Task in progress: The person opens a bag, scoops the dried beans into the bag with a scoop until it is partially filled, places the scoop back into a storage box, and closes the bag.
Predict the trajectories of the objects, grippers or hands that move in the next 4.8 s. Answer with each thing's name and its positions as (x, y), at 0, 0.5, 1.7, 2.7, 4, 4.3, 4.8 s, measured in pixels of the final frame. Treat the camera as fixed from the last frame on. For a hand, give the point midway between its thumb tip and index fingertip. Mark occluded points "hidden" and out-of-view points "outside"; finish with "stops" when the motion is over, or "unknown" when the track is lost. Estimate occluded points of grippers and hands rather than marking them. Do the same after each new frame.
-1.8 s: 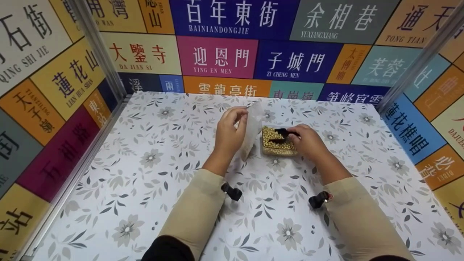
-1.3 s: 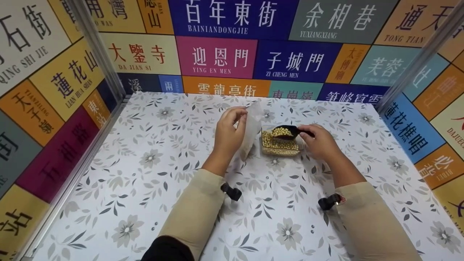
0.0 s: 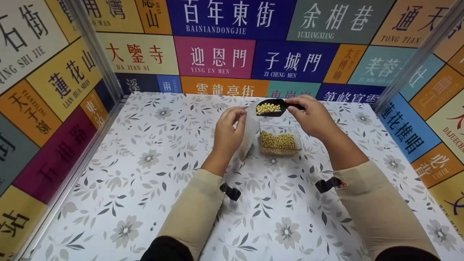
black plastic scoop: (273, 108) (266, 109) (290, 127) (291, 142) (280, 142) stops
right hand: (290, 102) (282, 102) (307, 122) (305, 137) (290, 138) stops

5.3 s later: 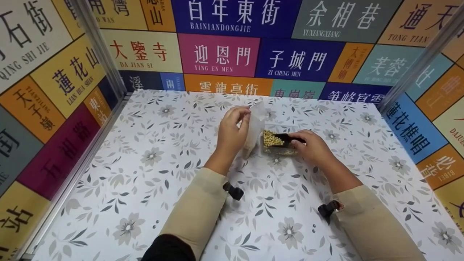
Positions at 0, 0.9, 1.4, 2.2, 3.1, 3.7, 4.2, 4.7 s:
black plastic scoop: (281, 139) (291, 134) (294, 124) (277, 110) (276, 109) (292, 118) (293, 129) (291, 134)
right hand: (295, 135) (309, 131) (313, 122) (296, 105) (293, 104) (309, 113) (310, 125) (305, 128)

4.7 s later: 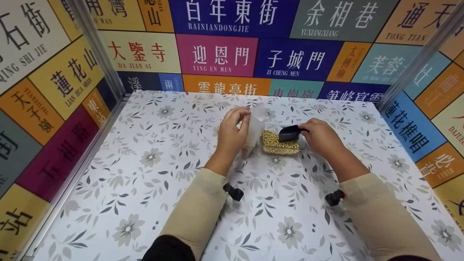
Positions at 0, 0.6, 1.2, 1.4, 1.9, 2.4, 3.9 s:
black plastic scoop: (290, 133) (285, 134) (279, 135) (278, 135) (278, 134) (278, 134) (284, 114)
right hand: (304, 127) (298, 128) (290, 130) (290, 130) (290, 129) (294, 129) (303, 110)

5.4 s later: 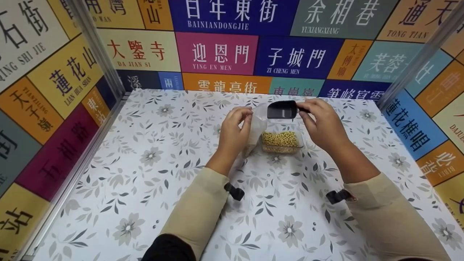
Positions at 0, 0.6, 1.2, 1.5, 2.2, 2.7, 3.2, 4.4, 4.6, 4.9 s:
black plastic scoop: (283, 110) (296, 133) (293, 139) (290, 139) (281, 139) (279, 139) (278, 139) (290, 130) (292, 125) (291, 118)
right hand: (302, 106) (314, 128) (307, 133) (304, 133) (293, 134) (291, 134) (291, 133) (308, 126) (310, 121) (310, 114)

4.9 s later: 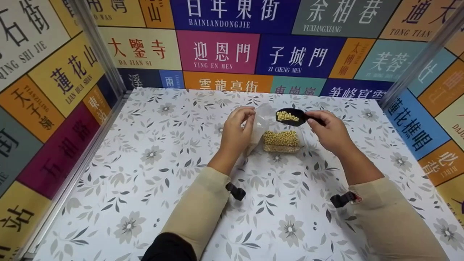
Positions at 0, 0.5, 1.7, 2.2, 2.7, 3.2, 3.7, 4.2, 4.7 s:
black plastic scoop: (292, 117) (280, 112) (288, 110) (294, 120) (293, 129) (290, 132) (283, 133) (278, 134) (278, 133)
right hand: (311, 113) (300, 106) (307, 106) (311, 115) (308, 123) (303, 125) (296, 126) (291, 128) (292, 127)

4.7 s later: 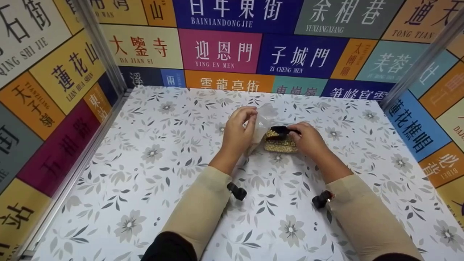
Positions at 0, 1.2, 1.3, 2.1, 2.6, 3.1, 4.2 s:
black plastic scoop: (279, 133) (291, 124) (292, 120) (282, 110) (282, 109) (292, 112) (297, 137)
right hand: (293, 127) (308, 120) (310, 117) (300, 105) (301, 103) (312, 108) (314, 132)

